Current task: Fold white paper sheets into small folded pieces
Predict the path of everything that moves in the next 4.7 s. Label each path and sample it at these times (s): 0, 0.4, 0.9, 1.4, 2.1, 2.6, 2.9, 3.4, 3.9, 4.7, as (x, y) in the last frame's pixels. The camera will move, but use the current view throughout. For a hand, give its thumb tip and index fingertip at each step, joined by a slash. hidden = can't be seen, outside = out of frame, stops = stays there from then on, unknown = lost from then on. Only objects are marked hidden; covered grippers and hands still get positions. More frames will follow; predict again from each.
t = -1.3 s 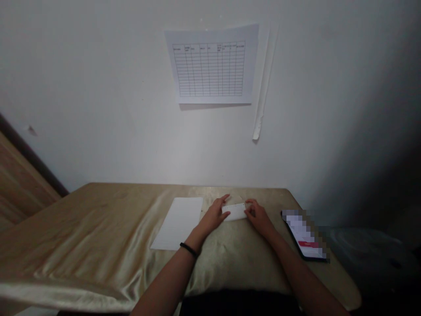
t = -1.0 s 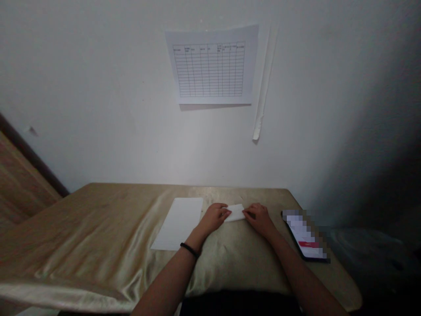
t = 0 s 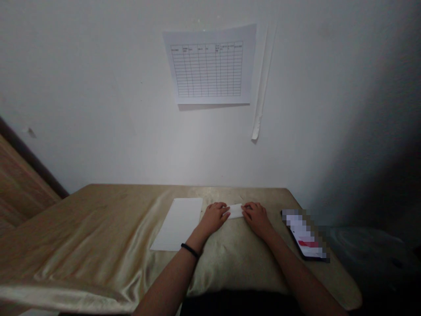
left hand: (229, 214)/(231, 209) (229, 214)/(231, 209) (228, 214)/(231, 208) (228, 216)/(232, 209) (228, 219)/(224, 208) (225, 217)/(221, 208) (225, 217)/(223, 208) (231, 220)/(229, 214) stops

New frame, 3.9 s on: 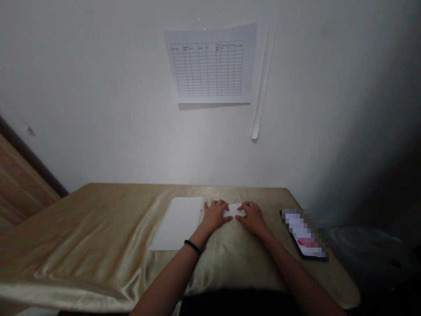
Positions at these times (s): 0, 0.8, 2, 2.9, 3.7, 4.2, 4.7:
small folded white paper: (233, 211) (233, 211) (239, 216) stops
left hand: (232, 218)/(229, 211) (226, 220)/(228, 211) (232, 222)/(234, 219) (235, 230)/(231, 211) (237, 231)/(237, 212) stops
right hand: (238, 216)/(239, 210) (250, 217)/(239, 209) (247, 211)/(244, 208) (245, 213)/(242, 209) (247, 221)/(250, 222) (246, 212)/(246, 214) (246, 208)/(244, 207)

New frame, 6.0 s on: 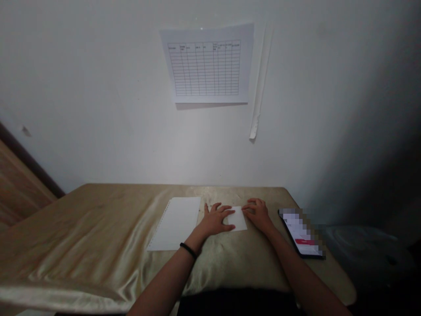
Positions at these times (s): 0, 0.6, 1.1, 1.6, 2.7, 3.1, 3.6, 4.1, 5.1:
right hand: (245, 210)/(243, 209) (245, 218)/(245, 217) (248, 229)/(249, 226) (248, 225)/(249, 224) (244, 207)/(242, 207) (245, 207)/(242, 206) (245, 211)/(243, 211) (246, 222)/(247, 220) (249, 217)/(244, 205)

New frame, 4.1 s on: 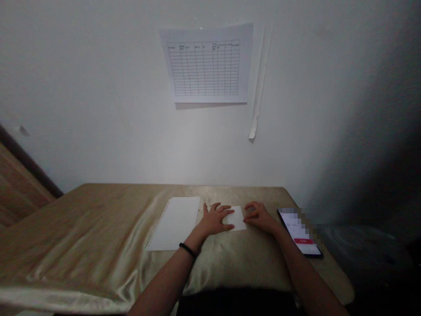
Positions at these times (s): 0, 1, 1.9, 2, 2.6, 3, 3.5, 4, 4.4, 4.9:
left hand: (234, 230)/(235, 212) (234, 235)/(236, 211) (233, 227)/(234, 213) (233, 226)/(234, 213) (229, 220)/(232, 214) (230, 221)/(232, 214) (231, 217)/(231, 211) (236, 220)/(232, 211) stops
right hand: (245, 222)/(246, 220) (248, 217)/(243, 205) (246, 218)/(242, 216) (246, 218)/(243, 218) (244, 220)/(237, 215) (245, 219)/(241, 219) (245, 217)/(242, 217) (244, 214)/(242, 215) (244, 222)/(245, 221) (244, 221)/(245, 221)

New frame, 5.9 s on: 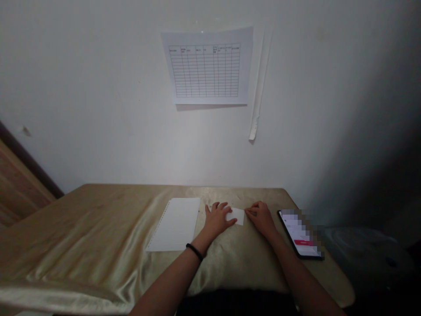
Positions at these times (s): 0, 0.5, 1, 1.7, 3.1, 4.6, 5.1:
small folded white paper: (235, 216) (235, 216) (235, 216) (235, 216) (233, 212) (234, 206) (232, 205)
left hand: (236, 222)/(232, 212) (236, 222)/(232, 212) (236, 222)/(231, 212) (236, 222)/(231, 212) (233, 217)/(229, 210) (224, 211)/(227, 206) (223, 213)/(229, 208)
right hand: (248, 212)/(246, 210) (246, 215)/(244, 215) (244, 221)/(245, 220) (245, 220)/(245, 220) (246, 216)/(244, 215) (243, 218)/(241, 217) (243, 220)/(240, 214)

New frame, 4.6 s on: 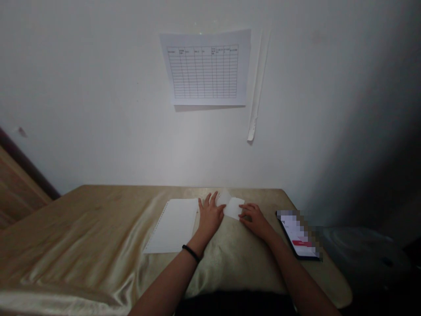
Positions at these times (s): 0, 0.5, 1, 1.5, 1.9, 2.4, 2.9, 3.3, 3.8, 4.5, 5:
left hand: (222, 212)/(226, 207) (222, 214)/(227, 209) (228, 218)/(230, 212) (229, 218)/(231, 214) (233, 224)/(233, 220) (234, 228)/(234, 219) (234, 227)/(232, 216) (233, 222)/(232, 218) (235, 225)/(232, 218) stops
right hand: (242, 219)/(239, 218) (242, 221)/(239, 214) (244, 220)/(238, 210) (244, 217)/(240, 214) (244, 214)/(243, 211) (241, 214)/(240, 211) (239, 216)/(237, 213) (237, 217)/(234, 211) (237, 217)/(233, 211) (237, 216)/(234, 210) (240, 215)/(236, 213)

